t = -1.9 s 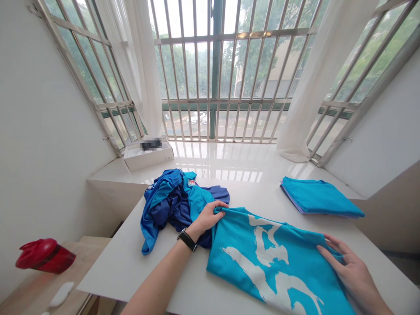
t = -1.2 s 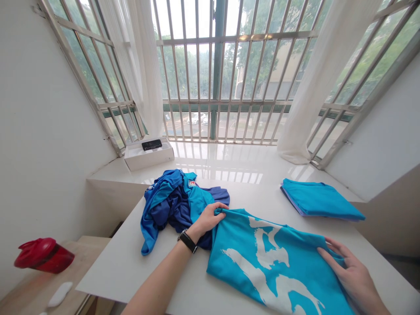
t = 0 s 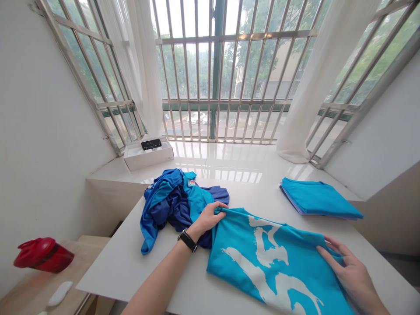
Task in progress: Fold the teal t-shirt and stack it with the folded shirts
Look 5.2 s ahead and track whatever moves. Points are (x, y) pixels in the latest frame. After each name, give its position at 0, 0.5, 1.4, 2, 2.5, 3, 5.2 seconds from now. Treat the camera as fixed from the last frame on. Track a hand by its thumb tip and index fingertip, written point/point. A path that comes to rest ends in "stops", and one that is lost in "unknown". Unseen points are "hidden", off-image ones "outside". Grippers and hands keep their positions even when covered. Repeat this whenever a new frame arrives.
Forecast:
teal t-shirt with large white print: (274, 261) (275, 262) (272, 263) (275, 264) (283, 293) (291, 304) (272, 262)
left hand: (225, 214)/(230, 210) (226, 214)/(229, 210) (233, 217)/(233, 210) (234, 221)/(236, 219) (223, 301)/(227, 299) (222, 302)/(223, 296) (224, 219)/(225, 207)
right hand: (318, 244)/(321, 237) (317, 246)/(321, 238) (308, 239)/(306, 232) (323, 250)/(316, 244) outside unknown

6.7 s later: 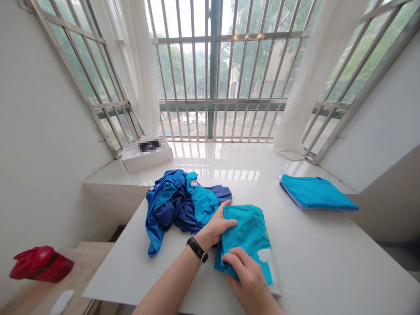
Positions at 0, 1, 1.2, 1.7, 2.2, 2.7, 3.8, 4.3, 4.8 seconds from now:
teal t-shirt with large white print: (247, 243) (244, 245) (245, 245) (259, 262) (252, 265) (264, 262) (334, 182) (329, 183) (321, 185)
left hand: (242, 222)/(232, 201) (221, 223)/(210, 204) (217, 242)/(205, 224) (226, 249)/(217, 229) (222, 261)/(207, 238) (239, 248)/(222, 232) (304, 174)/(293, 173) (320, 187)/(312, 174) (305, 200)/(294, 184)
right hand: (231, 267)/(222, 263) (262, 258)/(262, 252) (264, 263)/(263, 258) (262, 289)/(262, 294) (252, 232)/(258, 232) (268, 248)/(255, 231) unknown

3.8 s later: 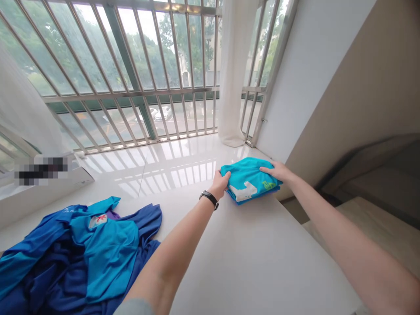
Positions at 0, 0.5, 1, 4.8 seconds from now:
teal t-shirt with large white print: (250, 177) (248, 178) (239, 186) (239, 186)
blue t-shirt with red star badge: (105, 252) (105, 252) (105, 252) (179, 271)
left hand: (232, 168)/(226, 168) (245, 179)/(240, 166) (231, 202)/(223, 183) (153, 237)/(169, 224)

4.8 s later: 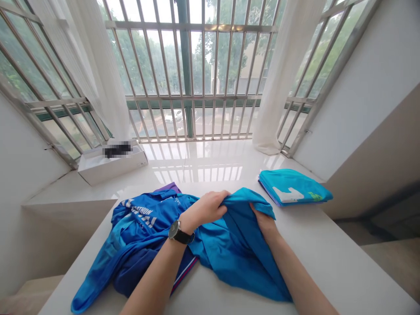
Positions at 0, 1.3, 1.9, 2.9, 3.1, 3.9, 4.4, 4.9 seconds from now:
blue t-shirt with red star badge: (238, 241) (233, 247) (233, 238) (229, 249) (230, 249) (233, 240) (232, 239) (227, 230)
left hand: (223, 207)/(234, 202) (240, 246)/(235, 226) (218, 208)/(212, 211) (229, 220)/(231, 217) (234, 227)/(236, 224) (210, 226)/(209, 212) (203, 208)/(205, 206) (202, 172)/(198, 183)

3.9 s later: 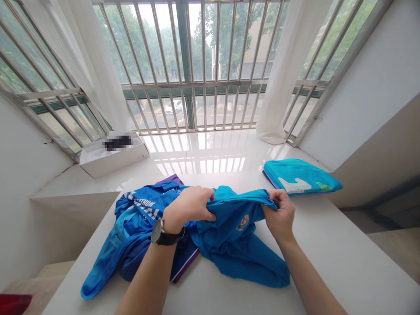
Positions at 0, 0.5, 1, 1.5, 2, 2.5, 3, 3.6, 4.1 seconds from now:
blue t-shirt with red star badge: (238, 232) (237, 231) (232, 223) (241, 226) (245, 221) (259, 229) (263, 300) (223, 229) (225, 213)
left hand: (213, 219)/(213, 204) (205, 200)/(208, 198) (204, 163)/(200, 175) (202, 207)/(198, 201) (163, 153)/(161, 156) (70, 119)/(46, 116) (132, 253)/(135, 249) (181, 237)/(182, 217) (222, 243)/(221, 239)
right hand: (259, 197)/(269, 200) (262, 194)/(269, 201) (254, 209)/(249, 203) (292, 186)/(279, 178) (320, 185)/(338, 184) outside (331, 187)/(325, 182) (270, 252)/(278, 261) (237, 289)/(229, 270)

